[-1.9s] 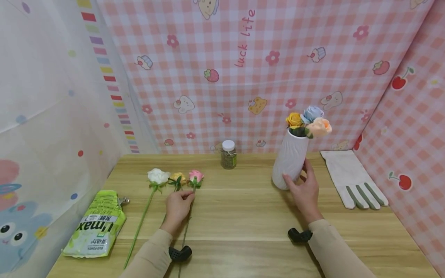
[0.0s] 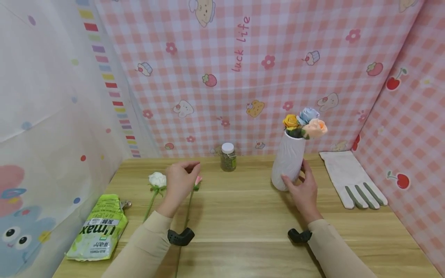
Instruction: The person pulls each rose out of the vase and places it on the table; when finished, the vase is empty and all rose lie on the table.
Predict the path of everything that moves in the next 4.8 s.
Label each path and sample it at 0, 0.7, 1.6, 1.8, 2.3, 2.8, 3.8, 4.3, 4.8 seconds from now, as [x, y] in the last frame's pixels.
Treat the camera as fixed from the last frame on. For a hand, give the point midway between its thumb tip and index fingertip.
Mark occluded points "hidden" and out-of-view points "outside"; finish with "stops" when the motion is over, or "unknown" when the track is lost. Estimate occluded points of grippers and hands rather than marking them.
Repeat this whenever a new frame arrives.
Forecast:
peach rose: [315, 129] [315, 129] [315, 129] [315, 130] [308, 126] [294, 122] [281, 111] [275, 108] [260, 102]
left hand: [201, 163] [269, 144] [303, 134] [302, 134] [298, 131] [288, 131] [281, 124] [280, 120] [270, 114]

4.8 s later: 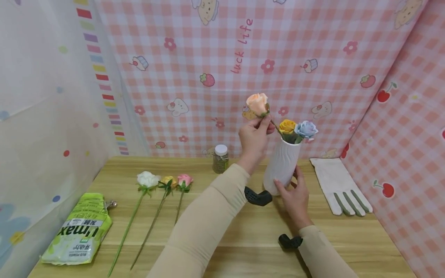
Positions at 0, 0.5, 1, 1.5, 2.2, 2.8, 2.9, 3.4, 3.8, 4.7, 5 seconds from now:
peach rose: [258, 106] [229, 96] [193, 98] [211, 135] [206, 169] [202, 182] [200, 183] stops
left hand: [268, 118] [243, 107] [209, 111] [210, 148] [209, 183] [202, 195] [201, 195] stops

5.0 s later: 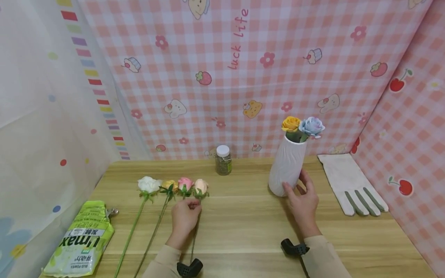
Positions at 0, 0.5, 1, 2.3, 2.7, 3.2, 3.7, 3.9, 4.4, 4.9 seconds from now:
yellow rose: [291, 124] [291, 124] [291, 124] [292, 125] [292, 123] [288, 115] [286, 119] [285, 118] [286, 119] [284, 113]
left hand: [200, 201] [200, 200] [211, 184] [292, 135] [291, 131] [288, 127] [285, 132] [285, 133] [284, 134] [284, 129]

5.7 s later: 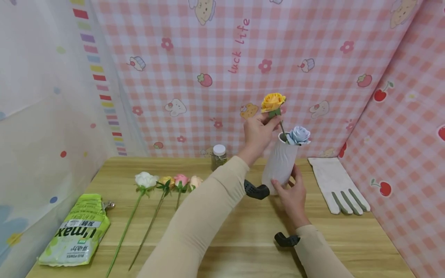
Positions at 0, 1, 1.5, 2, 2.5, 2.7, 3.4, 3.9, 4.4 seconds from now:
yellow rose: [273, 103] [193, 89] [203, 123] [218, 162] [216, 181] [215, 183] [213, 185] stops
left hand: [277, 117] [208, 102] [208, 136] [218, 175] [217, 191] [216, 192] [215, 195] [215, 204] [212, 204]

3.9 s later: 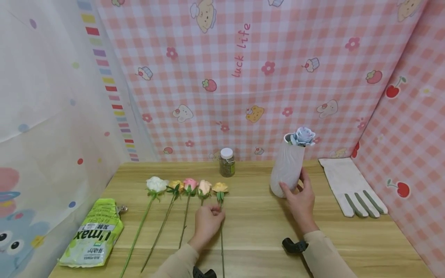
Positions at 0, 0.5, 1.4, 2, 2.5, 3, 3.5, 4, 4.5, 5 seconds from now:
blue rose: [305, 137] [305, 137] [305, 137] [305, 137] [306, 137] [307, 135] [300, 131] [297, 130] [291, 124] [282, 119]
left hand: [222, 207] [220, 207] [239, 169] [290, 142] [299, 140] [300, 142] [296, 142] [292, 141] [291, 136] [285, 131]

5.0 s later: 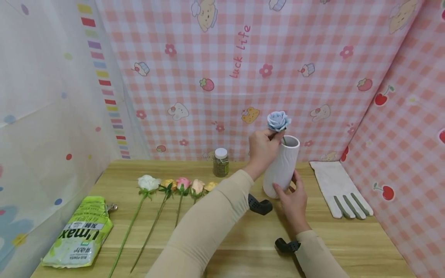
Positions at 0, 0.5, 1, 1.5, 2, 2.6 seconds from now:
blue rose: [278, 121] [274, 115] [243, 106] [210, 115] [183, 123] [227, 162]
left hand: [281, 133] [278, 126] [254, 116] [225, 120] [201, 131] [229, 174]

